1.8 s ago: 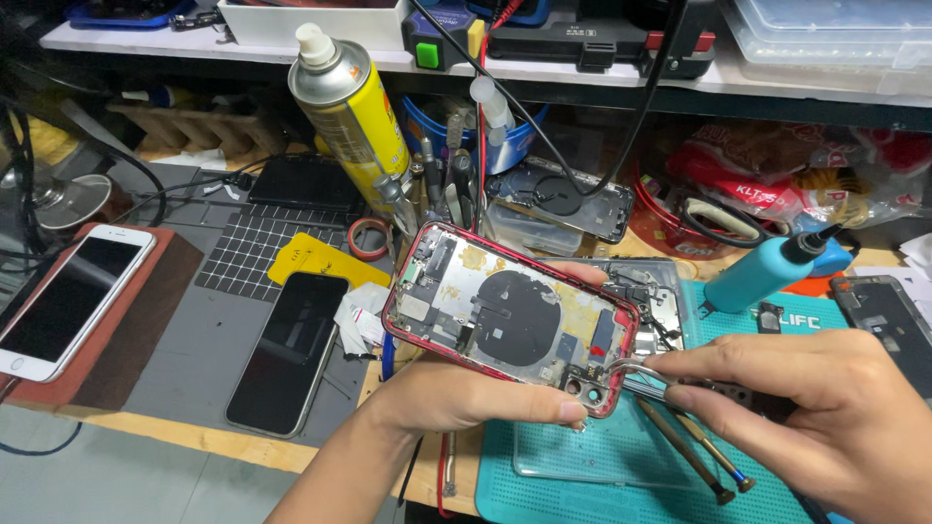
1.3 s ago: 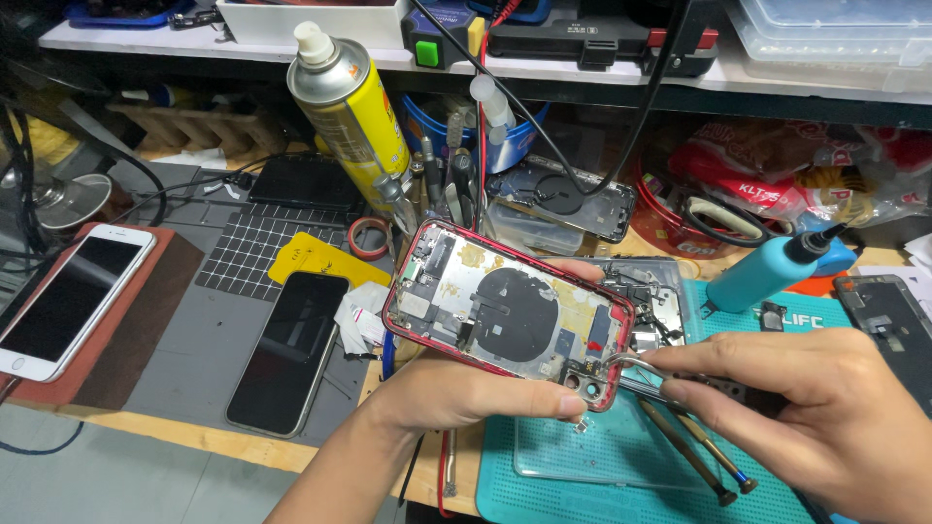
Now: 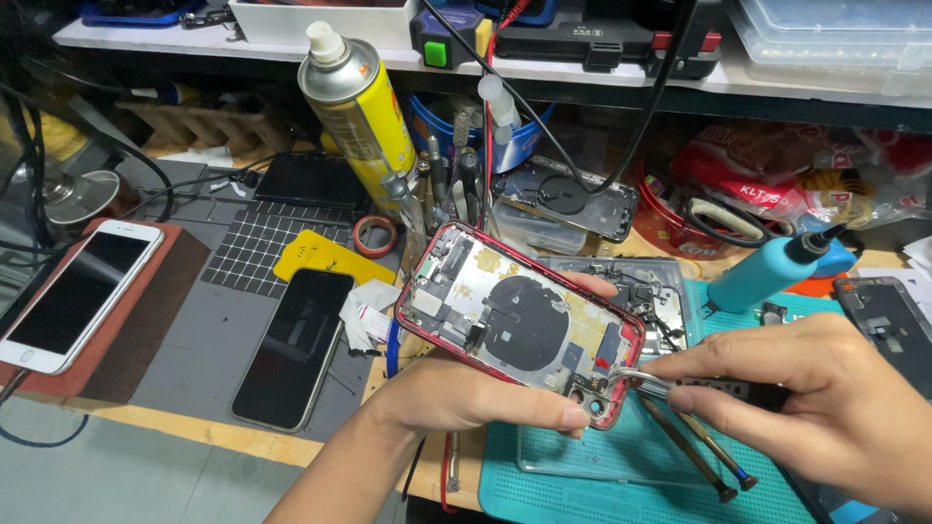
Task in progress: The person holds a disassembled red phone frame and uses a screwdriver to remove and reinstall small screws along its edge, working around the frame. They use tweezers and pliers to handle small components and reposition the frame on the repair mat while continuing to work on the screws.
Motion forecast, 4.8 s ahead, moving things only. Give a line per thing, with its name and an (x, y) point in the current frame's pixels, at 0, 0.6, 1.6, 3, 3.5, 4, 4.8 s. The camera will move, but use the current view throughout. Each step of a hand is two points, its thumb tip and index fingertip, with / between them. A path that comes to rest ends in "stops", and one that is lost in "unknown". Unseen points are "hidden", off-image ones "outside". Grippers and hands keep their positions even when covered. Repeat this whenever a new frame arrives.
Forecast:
red phone frame: (520, 325) (519, 325) (518, 327) (510, 324) (498, 327) (533, 331) (530, 345)
curved metal tweezers: (690, 386) (692, 388) (682, 390) (651, 384) (664, 383) (680, 354) (687, 366)
left hand: (578, 418)/(614, 293) (579, 420)/(612, 292) (575, 426)/(610, 297) (572, 423)/(605, 295) (574, 408)/(574, 282) (632, 395)/(587, 263) (630, 421)/(586, 282)
right hand: (691, 400)/(655, 372) (692, 399)/(658, 370) (682, 405)/(644, 374) (667, 388)/(660, 388) (667, 391)/(661, 377) (683, 363)/(690, 343) (701, 390)/(697, 354)

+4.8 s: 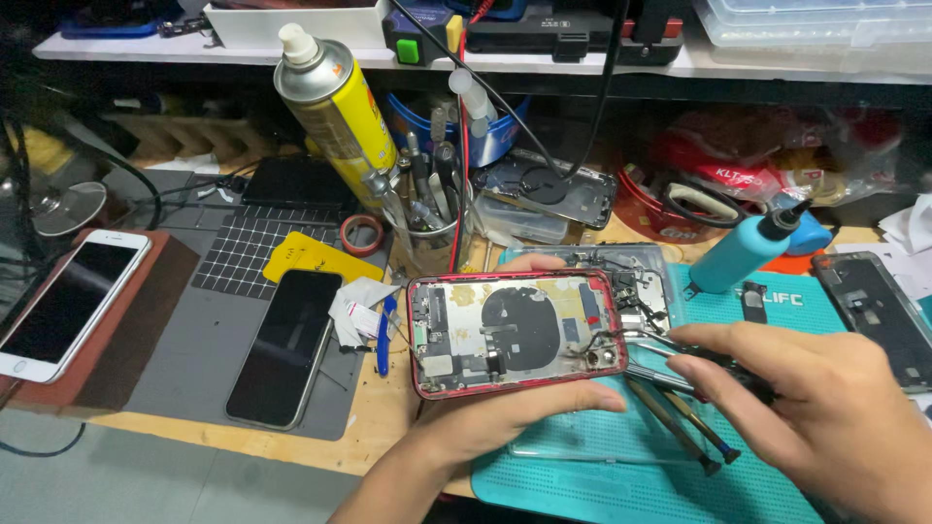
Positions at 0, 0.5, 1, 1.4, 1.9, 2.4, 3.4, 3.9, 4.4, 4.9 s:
red phone frame: (515, 333) (508, 339) (461, 288) (537, 262) (538, 217) (531, 221) (543, 244) (522, 230) (520, 231) (511, 268)
curved metal tweezers: (673, 348) (704, 341) (697, 321) (671, 293) (665, 271) (652, 271) (675, 275) (652, 265) (640, 286) (704, 250)
left hand: (614, 402)/(568, 269) (597, 405)/(557, 280) (536, 317)/(516, 237) (583, 293)/(619, 243) (583, 250)/(599, 211) (578, 248)/(593, 210) (569, 278)/(603, 226) (569, 254)/(576, 219) (570, 249)/(573, 229) (559, 303)/(573, 253)
right hand: (687, 371)/(682, 336) (711, 358)/(704, 329) (696, 329)/(679, 306) (673, 293)/(651, 286) (651, 277)/(621, 237) (652, 279)/(655, 264) (666, 283)/(658, 269) (627, 278)/(641, 240) (631, 310)/(638, 286) (674, 261)/(692, 262)

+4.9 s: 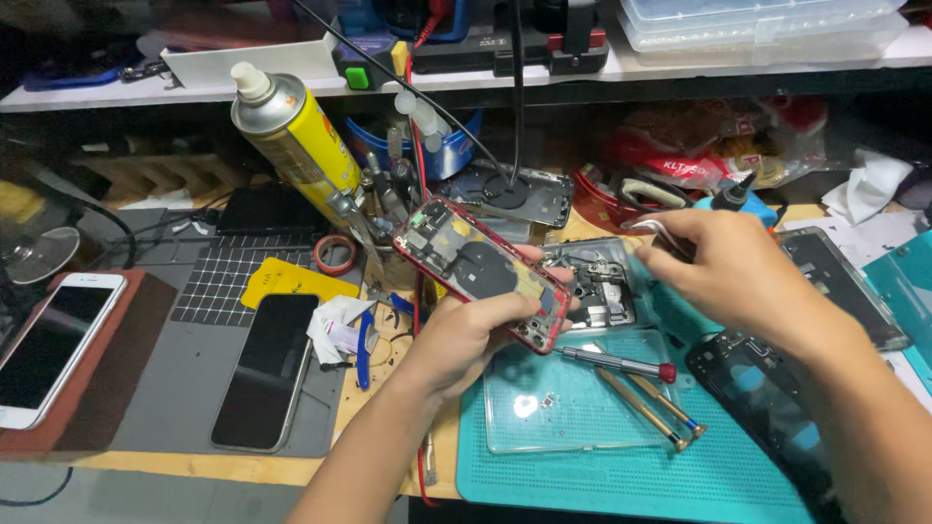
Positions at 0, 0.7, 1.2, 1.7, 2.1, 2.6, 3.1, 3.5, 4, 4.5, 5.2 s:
red phone frame: (482, 274) (584, 291) (599, 282) (580, 369) (588, 377) (581, 385) (579, 391) (581, 401) (562, 373) (580, 323) (493, 278)
curved metal tweezers: (666, 240) (717, 269) (733, 277) (631, 320) (602, 368) (602, 368) (624, 329) (635, 307) (645, 273) (693, 252) (654, 301)
left hand: (530, 304)/(540, 254) (579, 290)/(595, 281) (537, 285)/(540, 236) (574, 318)/(584, 293) (568, 320)/(581, 287) (565, 322)/(578, 293) (570, 333)/(584, 295) (577, 345)/(584, 312) (569, 313)/(574, 300) (484, 188)/(577, 211) (423, 289)/(518, 198)
right hand: (638, 253)/(657, 253) (691, 288)/(693, 309) (695, 288)/(689, 296) (636, 326)/(601, 267) (618, 352)/(584, 303) (616, 351)/(574, 303) (592, 337)/(596, 282) (603, 315)/(601, 287) (604, 295)/(591, 278) (653, 255)/(639, 263) (662, 325)/(635, 296)

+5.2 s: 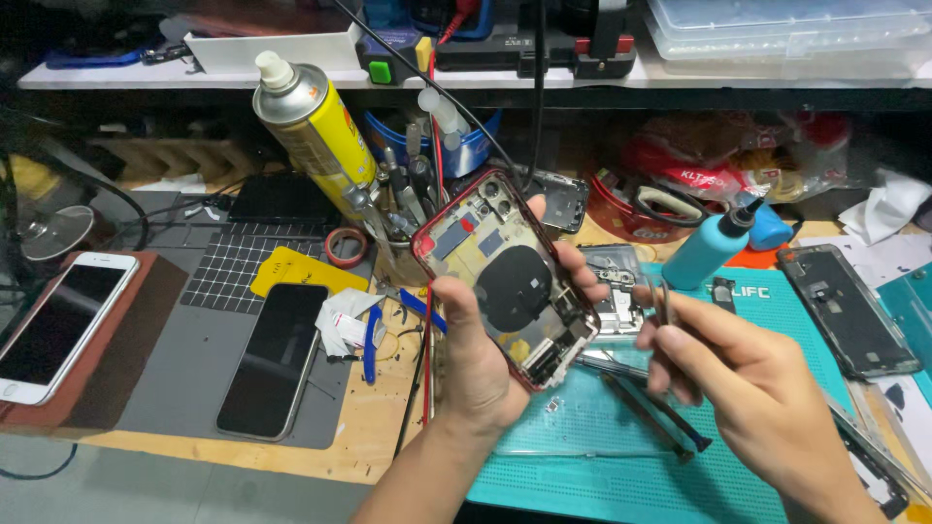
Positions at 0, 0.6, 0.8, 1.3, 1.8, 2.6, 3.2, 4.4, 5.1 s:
red phone frame: (505, 279) (561, 302) (572, 299) (585, 300) (572, 298) (567, 293) (506, 308) (493, 305) (509, 324)
curved metal tweezers: (663, 310) (703, 384) (706, 390) (657, 404) (641, 402) (631, 422) (624, 422) (653, 385) (706, 354)
left hand: (437, 287)/(534, 201) (447, 254)/(604, 237) (469, 239)/(627, 228) (497, 222)/(636, 241) (484, 219)/(620, 225) (464, 255)/(623, 213) (408, 409)/(548, 204) (352, 327)/(529, 216) (372, 347)/(554, 231)
right hand: (670, 335)/(643, 304) (699, 398)/(695, 357) (693, 407)/(698, 367) (660, 424)/(664, 379) (639, 418)/(649, 375) (655, 435)/(645, 404) (643, 438)/(639, 407) (668, 405)/(671, 372) (645, 375)/(648, 362)

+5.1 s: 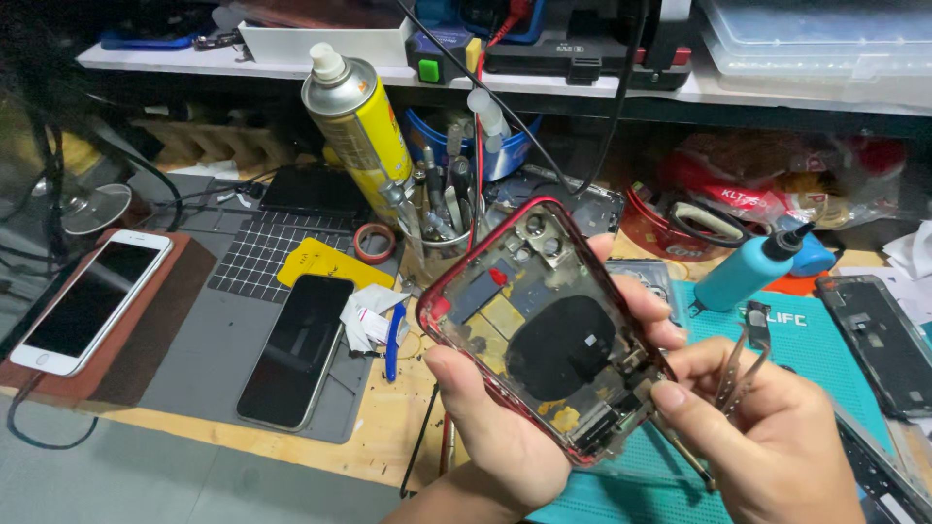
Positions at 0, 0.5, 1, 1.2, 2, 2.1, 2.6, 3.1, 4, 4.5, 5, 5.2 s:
red phone frame: (546, 332) (528, 320) (531, 332) (516, 307) (523, 310) (525, 312) (542, 304) (533, 298) (550, 297) (560, 299) (559, 298) (552, 297)
curved metal tweezers: (735, 378) (720, 375) (719, 358) (746, 369) (745, 418) (737, 429) (721, 442) (777, 393) (774, 367) (767, 381) (782, 397) (741, 427)
left hand: (409, 344)/(595, 241) (397, 354)/(564, 229) (432, 403)/(569, 242) (386, 309)/(542, 217) (394, 315)/(572, 219) (397, 322)/(574, 225) (419, 279)/(579, 218) (413, 250)/(564, 209) (441, 250)/(596, 233) (442, 249)/(627, 307) (451, 224)/(601, 244) (447, 227)/(596, 228)
right hand: (670, 394)/(673, 382) (648, 378)/(662, 376) (648, 367)/(645, 367) (673, 379)/(667, 362) (646, 400)/(663, 355) (641, 402)/(660, 360) (653, 378)/(669, 364) (669, 370)/(674, 358) (656, 367)/(669, 337) (668, 390)/(666, 361) (668, 394)/(689, 373) (655, 434)/(655, 386)

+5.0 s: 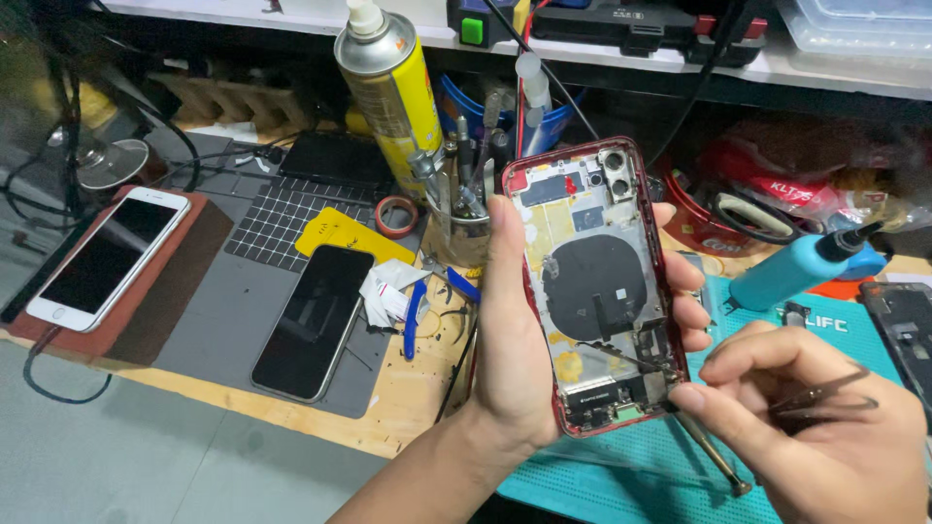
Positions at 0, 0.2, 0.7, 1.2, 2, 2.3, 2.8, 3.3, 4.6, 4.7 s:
red phone frame: (594, 285) (586, 283) (528, 266) (525, 270) (521, 274) (522, 274) (523, 273) (533, 289) (523, 271) (522, 270)
curved metal tweezers: (815, 403) (770, 431) (696, 412) (688, 416) (686, 420) (687, 423) (699, 419) (650, 412) (614, 394) (614, 394)
bronze screwdriver with black cap: (711, 451) hidden hidden hidden hidden hidden hidden hidden (648, 439) (646, 436)
left hand: (483, 200)/(645, 230) (479, 202)/(640, 213) (396, 273)/(555, 185) (388, 297)/(558, 207) (375, 285)/(550, 204) (375, 285)/(554, 202) (373, 269)/(548, 194) (468, 311)/(562, 215) (412, 277)/(564, 205) (410, 280)/(560, 205)
right hand: (692, 391)/(716, 371) (676, 430)/(681, 382) (662, 417)/(660, 377) (655, 424)/(660, 384) (655, 417)/(661, 386) (650, 421)/(654, 390) (671, 425)/(669, 385) (639, 422)/(653, 401) (649, 454)/(637, 408) (649, 453)/(637, 413)

